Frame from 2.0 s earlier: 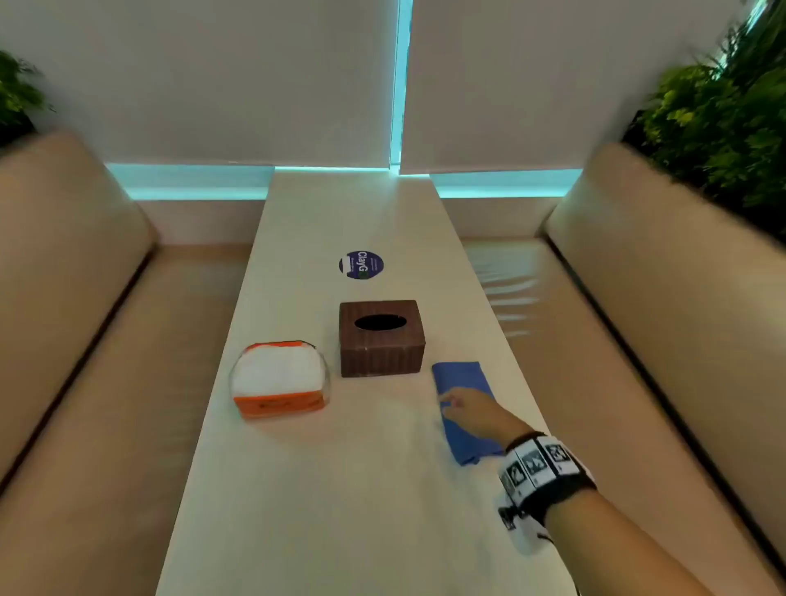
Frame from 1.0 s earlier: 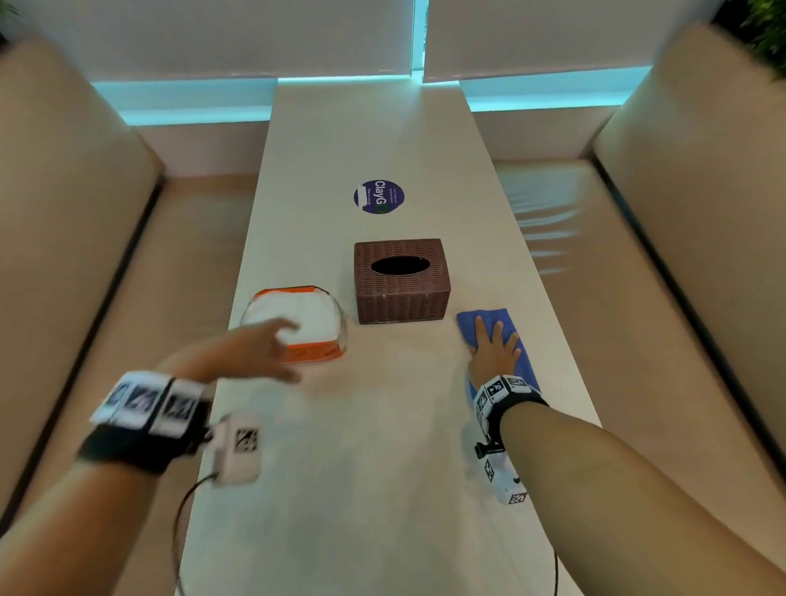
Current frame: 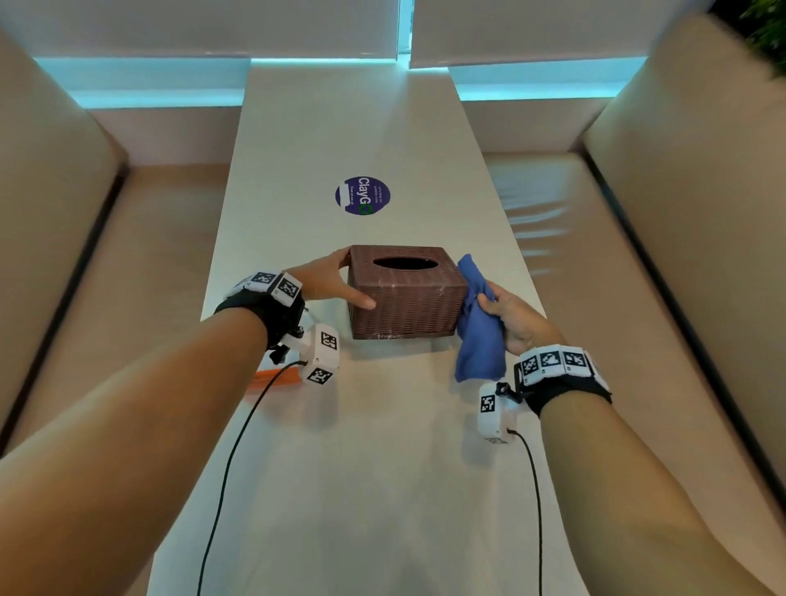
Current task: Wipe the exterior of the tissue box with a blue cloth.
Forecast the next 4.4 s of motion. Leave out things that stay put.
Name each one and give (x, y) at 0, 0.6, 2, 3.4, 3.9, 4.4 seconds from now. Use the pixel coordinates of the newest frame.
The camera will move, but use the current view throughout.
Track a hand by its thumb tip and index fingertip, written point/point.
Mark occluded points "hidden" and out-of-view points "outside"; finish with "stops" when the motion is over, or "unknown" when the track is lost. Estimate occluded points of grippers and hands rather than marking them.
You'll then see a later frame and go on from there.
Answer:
blue cloth: (479, 322) (501, 339) (443, 316) (408, 320) (468, 328) (494, 329)
brown woven tissue box: (405, 292) (417, 328) (400, 327) (408, 330) (406, 322) (408, 309)
left hand: (379, 310)/(374, 259) (384, 300)/(388, 305) (383, 296)/(381, 316) (382, 295)/(372, 317) (379, 292)/(380, 311) (356, 291)/(382, 301)
right hand: (475, 297)/(460, 284) (496, 306)/(483, 293) (464, 289)/(481, 274) (403, 298)/(408, 264) (474, 284)/(459, 289) (461, 291)/(465, 307)

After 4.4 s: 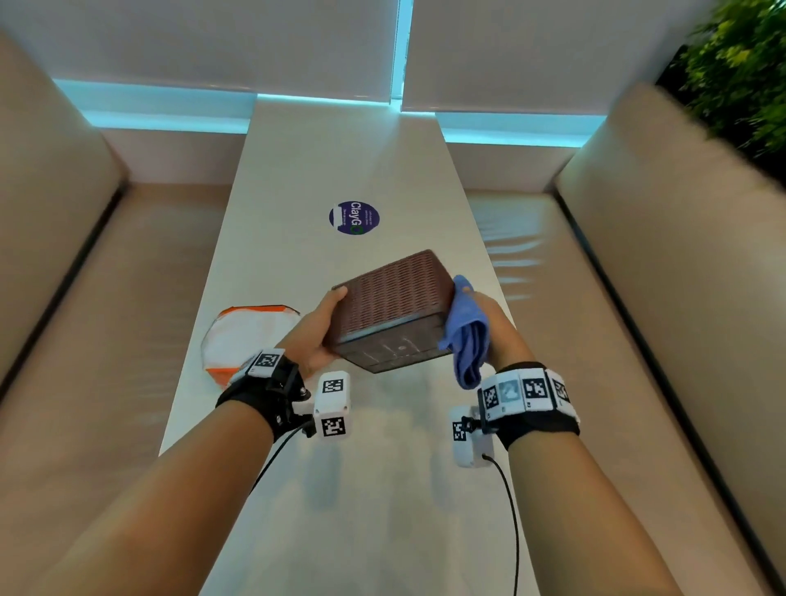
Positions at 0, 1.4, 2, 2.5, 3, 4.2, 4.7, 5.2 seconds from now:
blue cloth: (467, 331) (406, 324) (431, 343) (437, 340) (396, 328) (432, 351) (461, 363) (420, 343)
brown woven tissue box: (392, 311) (386, 329) (380, 320) (391, 321) (401, 331) (384, 339) (392, 336) (393, 326)
dark brown tissue box base panel: (395, 347) hidden (379, 356) (376, 355) hidden (377, 370) (389, 367) hidden
left hand: (346, 294)/(369, 305) (384, 304)/(378, 313) (350, 297)/(376, 308) (354, 310)/(366, 308) (386, 312)/(389, 323) (362, 322)/(372, 336) (351, 317)/(371, 323) (393, 312)/(358, 318)
right hand: (438, 297)/(442, 311) (399, 307)/(412, 269) (394, 322)/(399, 329) (455, 307)/(473, 296) (388, 311)/(406, 278) (442, 312)/(439, 304) (458, 326)/(444, 333) (438, 303)/(459, 282)

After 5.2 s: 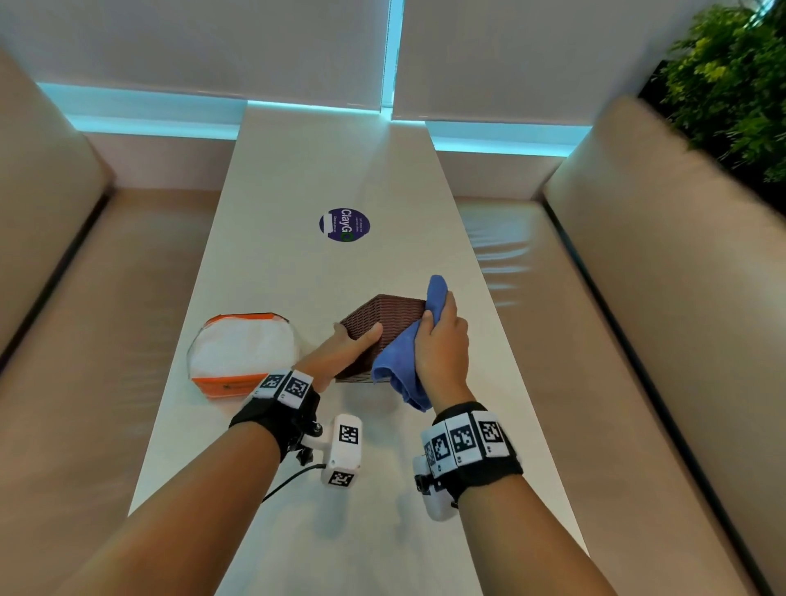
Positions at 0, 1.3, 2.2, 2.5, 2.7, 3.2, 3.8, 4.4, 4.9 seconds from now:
blue cloth: (410, 351) (415, 349) (458, 370) (463, 353) (461, 354) (453, 322) (383, 323) (389, 343) (424, 347)
brown woven tissue box: (383, 334) (384, 337) (389, 352) (389, 353) (390, 357) (387, 356) (393, 360) (382, 361) (385, 355)
left hand: (383, 320)/(348, 326) (378, 324)/(353, 326) (365, 337)/(350, 304) (357, 365)/(373, 338) (363, 381)/(374, 337) (375, 391)/(336, 305) (371, 391)/(358, 309) (364, 390)/(363, 324) (366, 383)/(362, 304)
right hand: (428, 311)/(449, 290) (438, 306)/(432, 319) (450, 404)/(449, 415) (456, 339)/(447, 354) (437, 304)/(427, 318) (432, 290)/(434, 282) (355, 320)/(353, 293) (379, 347)/(360, 328) (417, 332)/(399, 318)

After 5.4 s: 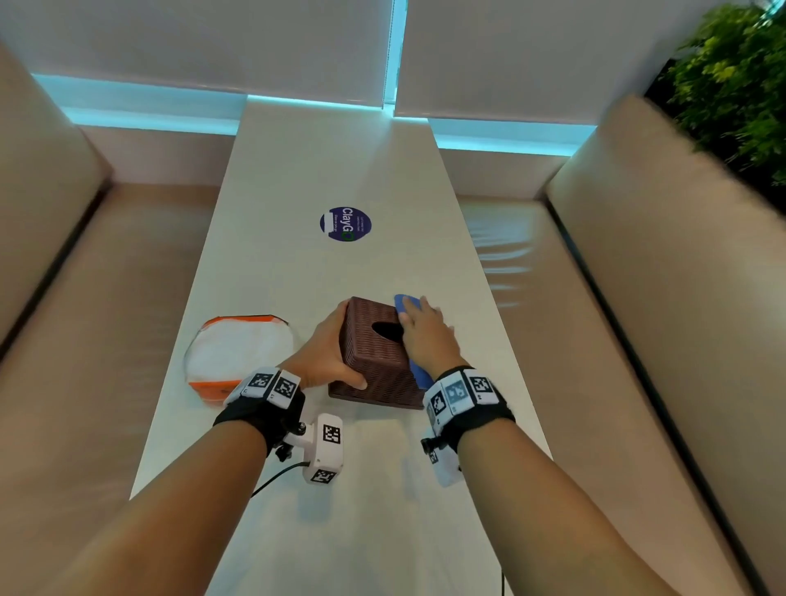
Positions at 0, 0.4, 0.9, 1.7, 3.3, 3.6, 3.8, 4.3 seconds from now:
blue cloth: (414, 338) (426, 364) (444, 364) (424, 338) hidden (467, 355) (452, 365) (425, 348)
brown woven tissue box: (379, 351) (381, 347) (388, 348) (382, 352) hidden (399, 343) (396, 342) (378, 351)
dark brown tissue box base panel: hidden hidden hidden hidden hidden (399, 345) (396, 342) (378, 344)
right hand: (404, 317)/(404, 298) (420, 350)/(423, 332) (441, 339)/(431, 336) (416, 319)/(425, 305) unknown

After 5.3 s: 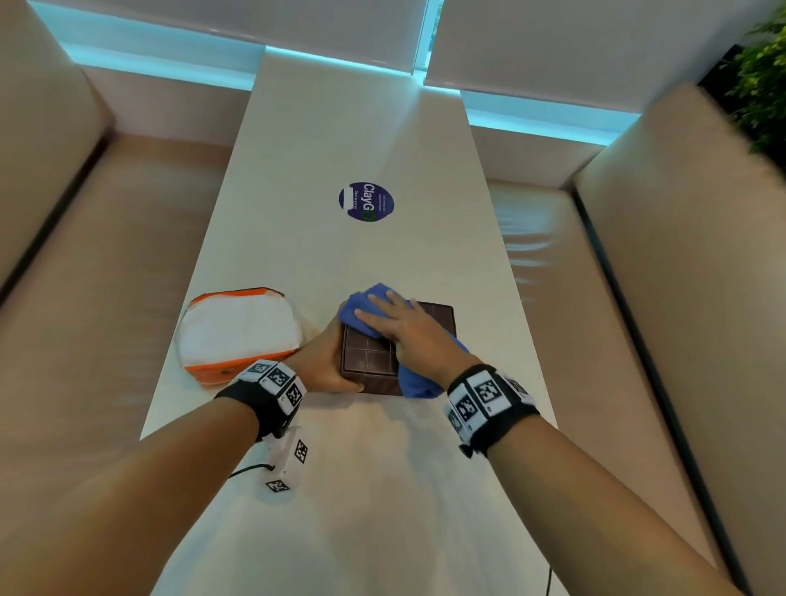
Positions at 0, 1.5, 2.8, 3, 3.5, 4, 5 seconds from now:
blue cloth: (399, 338) (414, 348) (408, 322) (394, 315) (423, 322) (414, 317) (467, 352)
brown woven tissue box: (395, 349) (392, 342) (384, 337) (393, 337) (387, 337) (385, 335) (392, 321)
dark brown tissue box base panel: (395, 340) (392, 334) (384, 330) (392, 330) (387, 328) (385, 326) (392, 313)
left hand: (372, 381)/(365, 312) (372, 381)/(361, 299) (369, 380)/(356, 299) (380, 376)/(361, 294) (371, 376)/(357, 296) (372, 377)/(360, 296) (367, 362)/(354, 282)
right hand: (399, 334)/(358, 306) (411, 350)/(381, 328) (430, 297)/(442, 278) (372, 308)/(385, 278) (408, 310)/(420, 281) (414, 317)/(405, 281) (444, 358)/(462, 331)

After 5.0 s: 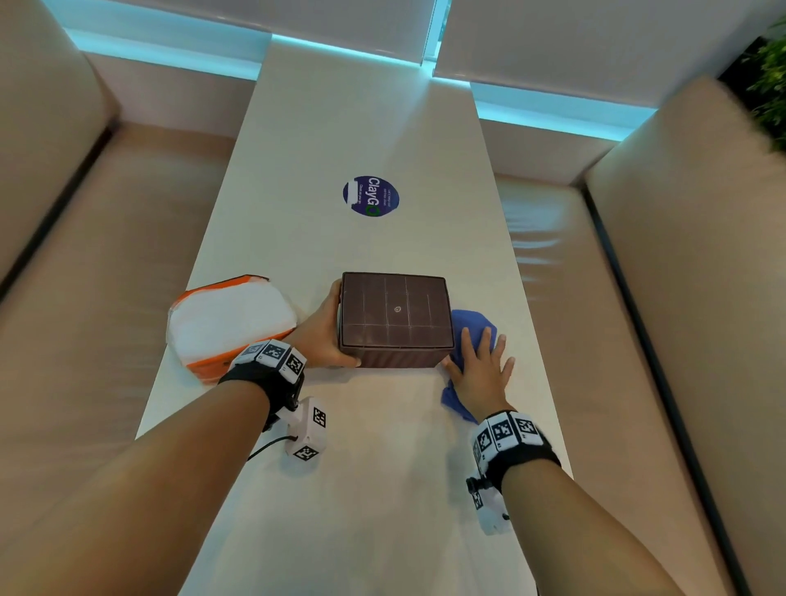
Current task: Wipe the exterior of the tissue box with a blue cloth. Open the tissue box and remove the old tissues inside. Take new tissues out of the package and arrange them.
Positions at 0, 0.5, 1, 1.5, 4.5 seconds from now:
blue cloth: (469, 360) (451, 378) stops
dark brown tissue box base panel: (394, 311) (395, 301) (387, 296) (385, 292) (355, 421)
left hand: (367, 361)/(356, 279) (365, 352)/(357, 270) (367, 346)/(346, 259) (360, 346)/(344, 266) unknown
right hand: (446, 358)/(465, 330) (463, 343)/(468, 333) (357, 344)/(341, 257) (361, 334)/(331, 260) unknown

